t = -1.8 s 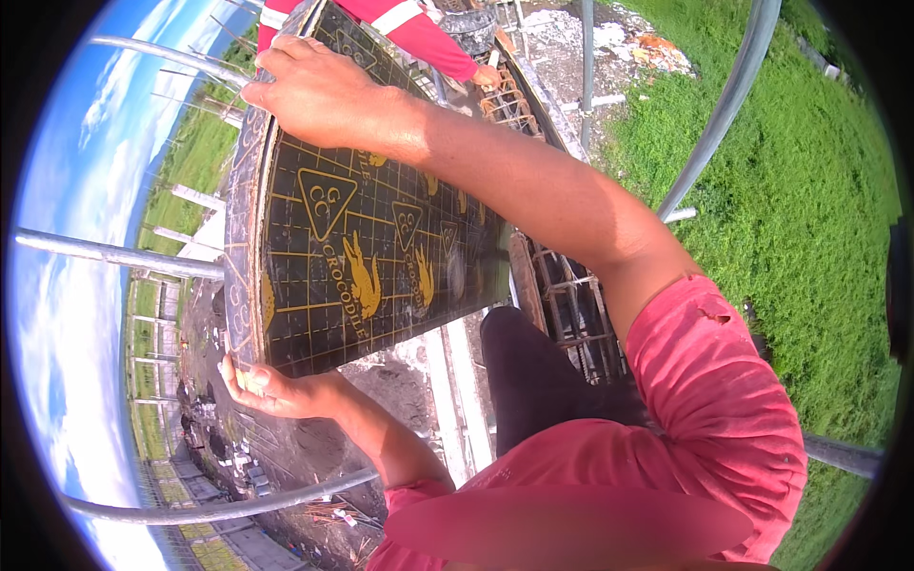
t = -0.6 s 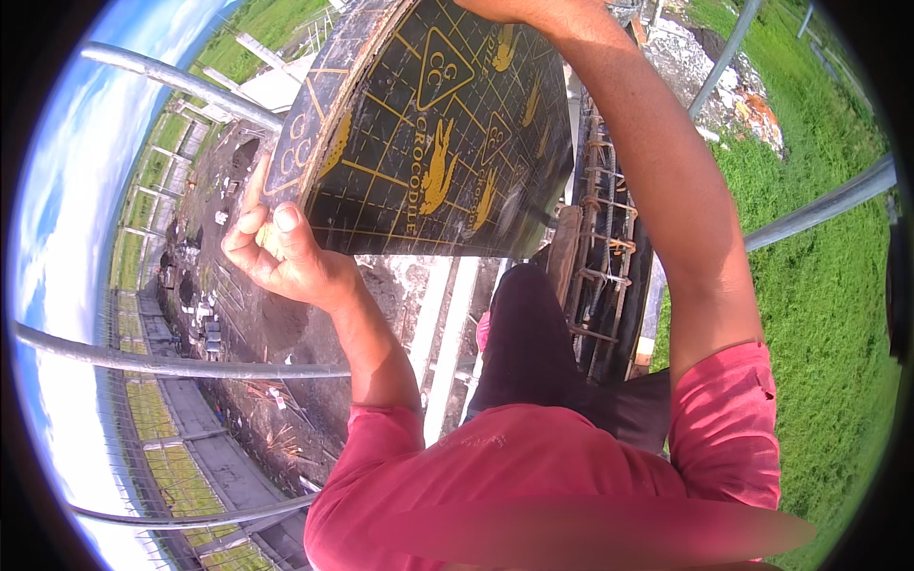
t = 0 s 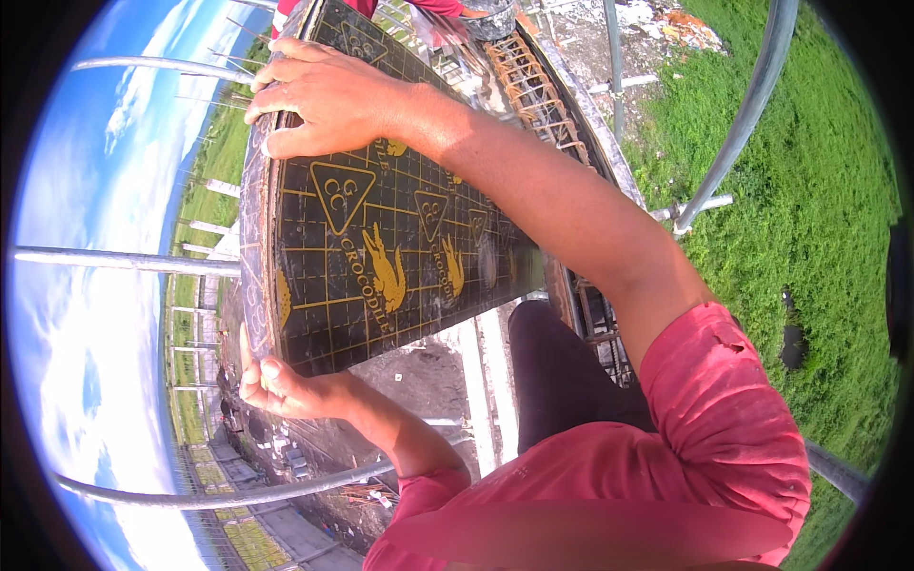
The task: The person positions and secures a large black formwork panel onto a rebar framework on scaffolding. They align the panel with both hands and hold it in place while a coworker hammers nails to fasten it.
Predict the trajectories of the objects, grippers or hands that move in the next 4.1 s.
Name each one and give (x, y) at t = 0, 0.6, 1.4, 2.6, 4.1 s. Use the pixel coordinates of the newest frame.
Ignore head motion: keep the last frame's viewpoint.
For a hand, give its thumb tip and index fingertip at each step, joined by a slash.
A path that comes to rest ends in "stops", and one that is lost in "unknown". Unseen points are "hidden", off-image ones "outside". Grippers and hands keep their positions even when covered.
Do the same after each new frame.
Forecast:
black plywood formwork panel with yellow crocodile print: (407, 211) (389, 230) (410, 220) (364, 257) (373, 238)
left hand: (257, 363)/(257, 365) (268, 351)/(258, 362) (255, 354)/(252, 355) (289, 314)/(242, 343) (273, 327)/(225, 284)
right hand: (271, 149)/(253, 112) (277, 196)/(256, 136) (294, 262)/(239, 189) (296, 204)/(256, 154) (288, 210)/(254, 165)

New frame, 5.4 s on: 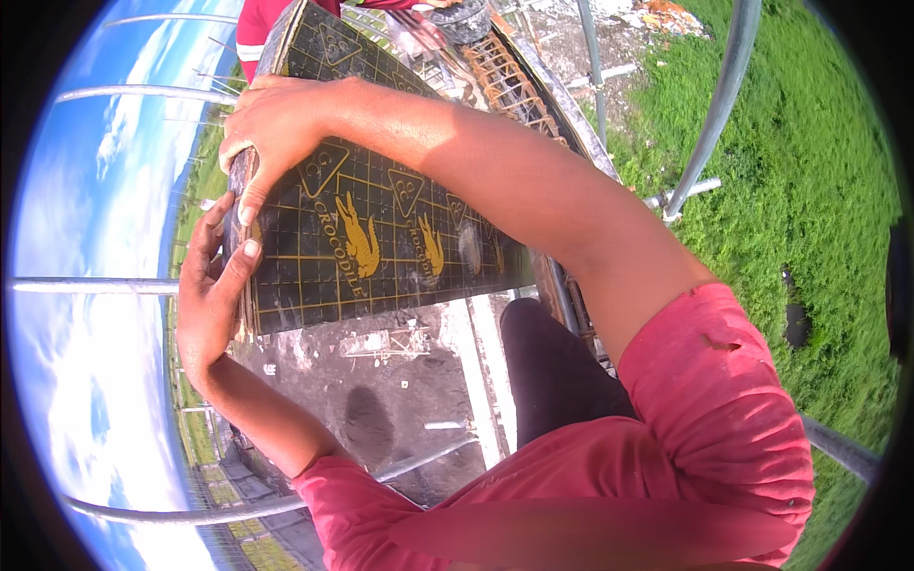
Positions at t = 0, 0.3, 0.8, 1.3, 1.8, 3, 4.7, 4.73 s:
left hand: (251, 242)/(234, 201) (217, 82)/(216, 80) (290, 36)/(283, 21) (292, 38)/(285, 19) (296, 41)/(281, 17) (300, 42)/(279, 53) stops

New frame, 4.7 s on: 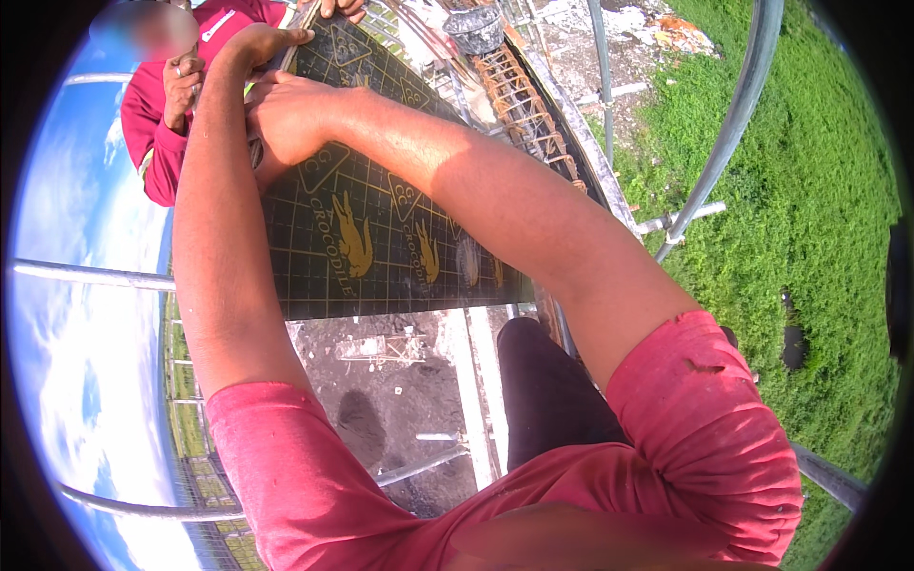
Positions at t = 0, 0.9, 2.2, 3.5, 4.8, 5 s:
black plywood formwork panel with yellow crocodile print: (386, 197) (386, 194) (383, 192) (359, 261) (375, 293) (372, 295)
left hand: (310, 35)/(290, 52) (313, 33)/(287, 49) (292, 31)/(275, 42) (245, 254)/(227, 252) (250, 249)/(231, 254) (252, 247)/(232, 253)
right hand: (254, 205)/(231, 150) (255, 202)/(234, 146) (250, 198)/(231, 144) (253, 181)/(240, 160) (301, 237)/(243, 220) (305, 237)/(246, 221)

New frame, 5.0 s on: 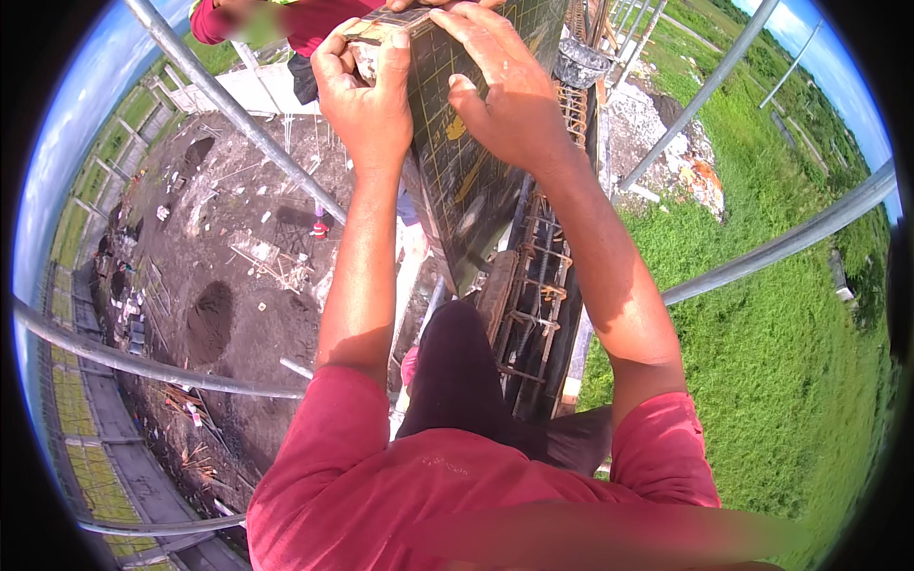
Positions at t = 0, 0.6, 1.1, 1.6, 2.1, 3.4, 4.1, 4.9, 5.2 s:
black plywood formwork panel with yellow crocodile print: (468, 171) (471, 173) (480, 175) (479, 178) (482, 177) (501, 130) (503, 112) (506, 110) (513, 109)
left hand: (400, 36)/(355, 25) (396, 33)/(358, 27) (421, 32)/(367, 24) (424, 37)/(361, 31) (425, 35)/(355, 27) (420, 32)/(358, 23) (428, 26)/outside (463, 25)/outside (469, 20)/outside
right hand: (463, 75)/(444, 11) (465, 77)/(450, 13) (470, 84)/(459, 12) (457, 95)/(448, 18) (458, 97)/(451, 18) (517, 63)/(512, 15) outside (531, 8)/outside outside

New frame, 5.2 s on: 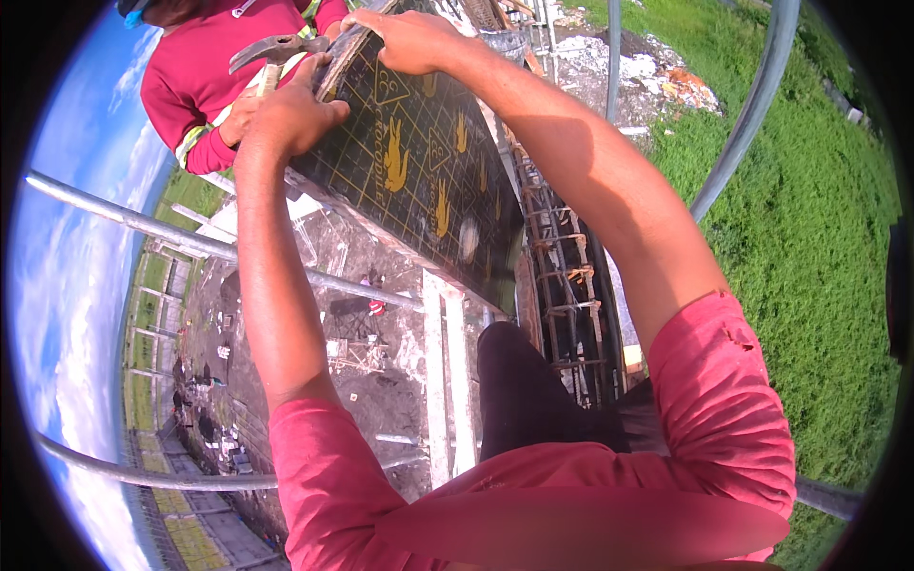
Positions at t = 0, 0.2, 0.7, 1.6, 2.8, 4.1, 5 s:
left hand: (339, 110)/(319, 56) (337, 110)/(317, 54) (338, 110)/(321, 59) (337, 104)/(316, 61) (332, 99)/(318, 61) (324, 104)/(310, 71) (322, 102)/(310, 69)
right hand: (385, 49)/(345, 21) (386, 52)/(352, 28) (372, 60)/(339, 41) (505, 99)/(514, 63) (609, 318)/(628, 287) stops

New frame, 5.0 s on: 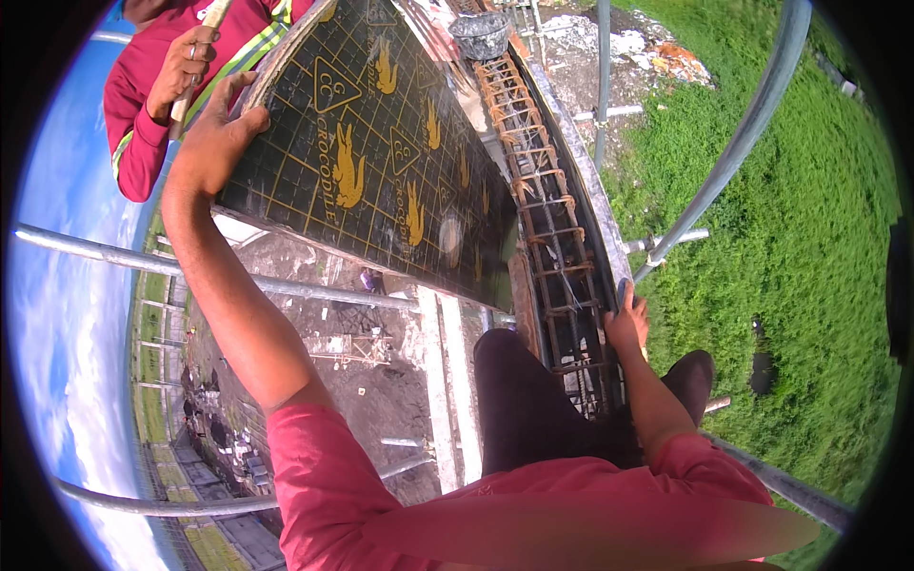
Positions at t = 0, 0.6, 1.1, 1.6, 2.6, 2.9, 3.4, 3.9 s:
left hand: (261, 113)/(249, 77) (256, 113)/(246, 84) (240, 155)/(233, 120) (259, 138)/(235, 117) (253, 144)/(232, 124) (257, 142)/(226, 138) (259, 141)/(216, 150) (261, 142)/(215, 154)

